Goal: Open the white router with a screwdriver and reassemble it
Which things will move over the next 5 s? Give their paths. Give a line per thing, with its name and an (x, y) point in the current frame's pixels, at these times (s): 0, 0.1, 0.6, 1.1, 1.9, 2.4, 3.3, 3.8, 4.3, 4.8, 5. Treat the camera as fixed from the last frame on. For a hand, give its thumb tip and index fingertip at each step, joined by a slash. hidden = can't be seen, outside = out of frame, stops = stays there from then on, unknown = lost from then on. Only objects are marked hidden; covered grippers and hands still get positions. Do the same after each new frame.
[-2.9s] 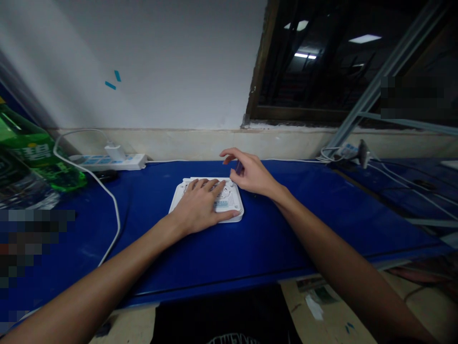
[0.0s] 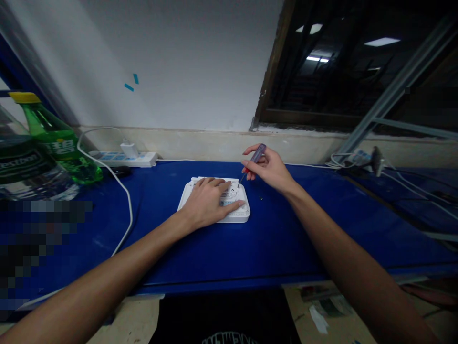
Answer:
translucent purple screwdriver handle: (257, 156) (259, 154) (269, 153) (294, 155) (296, 154) (295, 154) (294, 154) (276, 164) (270, 168) stops
metal screwdriver shaft with red collar: (245, 176) (242, 177) (259, 172) (277, 168) (280, 167) (280, 168) (275, 166) (259, 168) (254, 171) stops
tiny dark screw: (237, 189) (237, 189) (238, 189) (262, 197) (260, 196) (264, 197) (270, 197) stops
left hand: (244, 203)/(234, 183) (241, 196)/(235, 183) (237, 189)/(240, 190) (256, 193)/(264, 196) (257, 197)/(259, 193) (259, 196)/(264, 197) (249, 186)/(247, 180) (220, 225)/(228, 181) (224, 228)/(232, 183) (224, 226)/(233, 183) (228, 226)/(235, 182)
right hand: (241, 162)/(245, 154) (241, 162)/(244, 153) (255, 160)/(258, 154) (277, 156)/(282, 153) (281, 155)/(284, 153) (280, 156)/(284, 153) (278, 155)/(279, 153) (260, 166)/(261, 163) (256, 172)/(255, 169) stops

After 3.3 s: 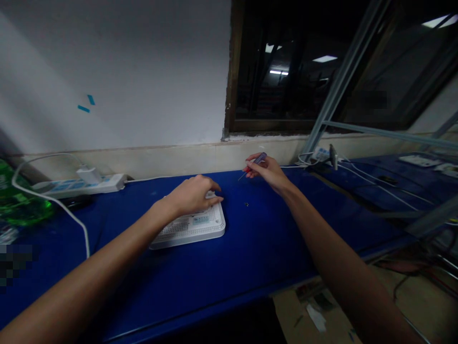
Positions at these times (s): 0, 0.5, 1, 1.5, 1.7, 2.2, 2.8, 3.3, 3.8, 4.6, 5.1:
translucent purple screwdriver handle: (259, 161) (245, 172) (240, 177) (242, 178) (241, 179) (243, 178) (248, 172) (236, 180) (235, 176) (233, 181) (230, 191)
metal screwdriver shaft with red collar: (245, 174) (230, 178) (225, 182) (226, 183) (227, 185) (228, 185) (230, 185) (216, 191) (182, 182) (202, 201) (207, 205)
left hand: (221, 198)/(221, 191) (193, 246)/(201, 195) (198, 247)/(205, 197) (198, 245)/(205, 197) (202, 244)/(208, 196) (210, 238)/(214, 189) (206, 237)/(211, 192) (213, 201)/(213, 198) (176, 172)/(174, 173) (202, 207)/(207, 203) (205, 207)/(211, 204)
right hand: (245, 163)/(247, 161) (230, 176)/(232, 173) (227, 183)/(227, 180) (227, 183)/(227, 178) (227, 183)/(228, 178) (228, 181)/(228, 177) (232, 177)/(234, 171) (222, 185)/(223, 178) (224, 177)/(229, 173) (223, 188)/(223, 179) (215, 197)/(212, 186)

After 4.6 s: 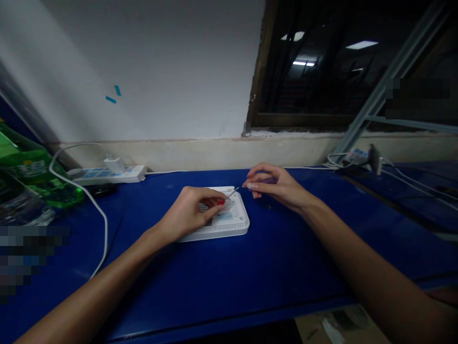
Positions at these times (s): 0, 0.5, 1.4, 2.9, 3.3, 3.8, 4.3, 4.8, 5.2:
translucent purple screwdriver handle: (260, 181) (257, 192) (260, 187) (258, 197) (271, 190) (279, 202) (276, 204) (273, 205) (275, 196)
metal screwdriver shaft with red collar: (224, 200) (229, 204) (224, 196) (237, 196) (250, 195) (259, 209) (256, 212) (255, 214) (257, 203)
left hand: (225, 207)/(229, 202) (227, 206)/(233, 203) (222, 199)/(225, 196) (221, 188)/(217, 184) (222, 210)/(221, 197) (226, 238)/(230, 198) (227, 241)/(230, 198) (228, 241)/(232, 189) (229, 233)/(229, 180)
right hand: (249, 187)/(248, 177) (240, 197)/(236, 185) (246, 189)/(243, 179) (243, 203)/(241, 197) (258, 198)/(253, 195) (265, 209)/(263, 211) (261, 214)/(261, 215) (259, 218)/(259, 217) (263, 208)/(259, 206)

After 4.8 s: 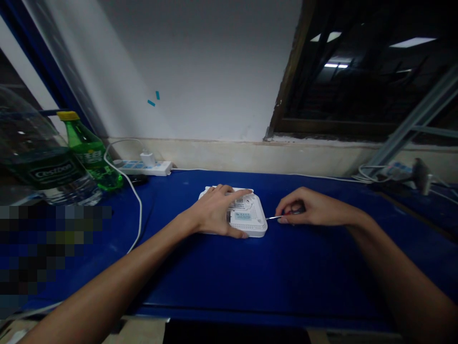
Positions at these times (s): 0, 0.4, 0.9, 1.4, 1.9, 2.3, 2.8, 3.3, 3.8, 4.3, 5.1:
white router base with circuit board: (232, 214) (233, 210) (237, 209) (248, 212) (242, 212) (240, 214) (239, 205) (249, 197) (251, 205) (246, 205) (247, 201)
white vented router cover: (232, 209) (233, 204) (237, 204) (248, 205) (242, 206) (240, 209) (239, 197) (249, 190) (250, 200) (246, 200) (247, 195)
translucent purple screwdriver handle: (294, 211) (298, 203) (299, 205) (312, 203) (306, 202) (305, 209) (296, 196) (305, 192) (314, 203) (306, 203) (296, 197)
metal screwdriver shaft with red collar: (274, 218) (277, 208) (279, 205) (291, 205) (286, 206) (284, 214) (275, 192) (284, 187) (292, 206) (285, 203) (279, 190)
left hand: (246, 240)/(252, 191) (247, 232)/(251, 182) (250, 227)/(252, 179) (263, 231)/(262, 181) (259, 230)/(257, 181) (255, 236)/(259, 187) (253, 214)/(249, 170) (264, 205)/(261, 167) (263, 225)/(270, 184) (253, 226)/(271, 186) (260, 218)/(270, 171)
right hand: (279, 222)/(278, 222) (284, 214)/(279, 211) (285, 209)/(281, 207) (299, 210)/(293, 208) (293, 210)/(287, 210) (290, 217)/(284, 219) (284, 196)/(276, 197) (294, 190)/(286, 193) (300, 210)/(294, 210) (292, 205)/(287, 207) (285, 194)/(278, 195)

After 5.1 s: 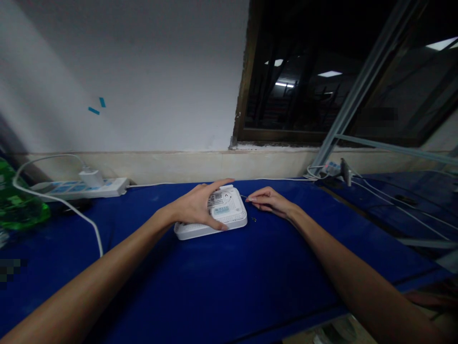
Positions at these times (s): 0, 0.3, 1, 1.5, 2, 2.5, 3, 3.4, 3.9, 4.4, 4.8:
translucent purple screwdriver handle: (260, 203) (259, 202) (265, 198) (256, 212) (249, 211) (246, 220) (246, 236) (242, 239) (240, 241) (243, 239) (255, 206)
metal screwdriver shaft with red collar: (245, 198) (244, 198) (249, 194) (237, 217) (235, 220) (232, 224) (232, 229) (227, 228) (225, 231) (229, 228) (248, 196)
left hand: (226, 232)/(233, 181) (226, 232)/(235, 180) (233, 212)/(225, 180) (223, 245)/(214, 201) (225, 239)/(217, 197) (227, 240)/(214, 195) (223, 232)/(211, 190) (218, 231)/(213, 188) (215, 235)/(213, 191) (215, 238)/(215, 191) (198, 237)/(204, 194)
right hand: (250, 202)/(244, 203) (249, 201)/(244, 203) (252, 198)/(247, 195) (245, 219)/(236, 218) (243, 219)/(238, 226) (244, 225)/(236, 231) (240, 237)/(230, 229) (236, 238)/(228, 231) (236, 240)/(229, 237) (236, 236)/(228, 230) (246, 206)/(243, 200)

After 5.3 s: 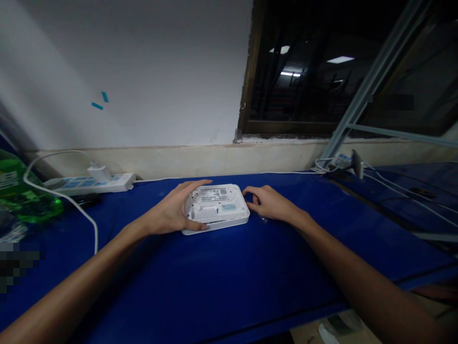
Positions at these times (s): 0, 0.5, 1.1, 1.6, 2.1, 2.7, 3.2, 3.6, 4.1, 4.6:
white vented router cover: (215, 204) (208, 185) (211, 182) (187, 184) (192, 207) (194, 211) (190, 207) (203, 187) (261, 187) (265, 189)
small blue plastic piece: hidden hidden hidden (210, 180) (207, 193) (209, 197) (226, 182) (241, 209) stops
left hand: (205, 227)/(210, 182) (201, 196)/(200, 176) (183, 181)/(187, 181) (175, 173)/(170, 160) (184, 181)/(178, 181) (190, 187)/(180, 179) (184, 185)/(177, 175) (186, 177)/(182, 170) (246, 175)/(244, 165) (239, 228)/(240, 193)
right hand: (247, 203)/(241, 198) (245, 201)/(234, 174) (237, 190)/(230, 178) (222, 192)/(220, 181) (208, 196)/(208, 194) (211, 199)/(213, 198) (227, 187)/(231, 185) (243, 206)/(239, 202) (264, 167)/(260, 165) unknown

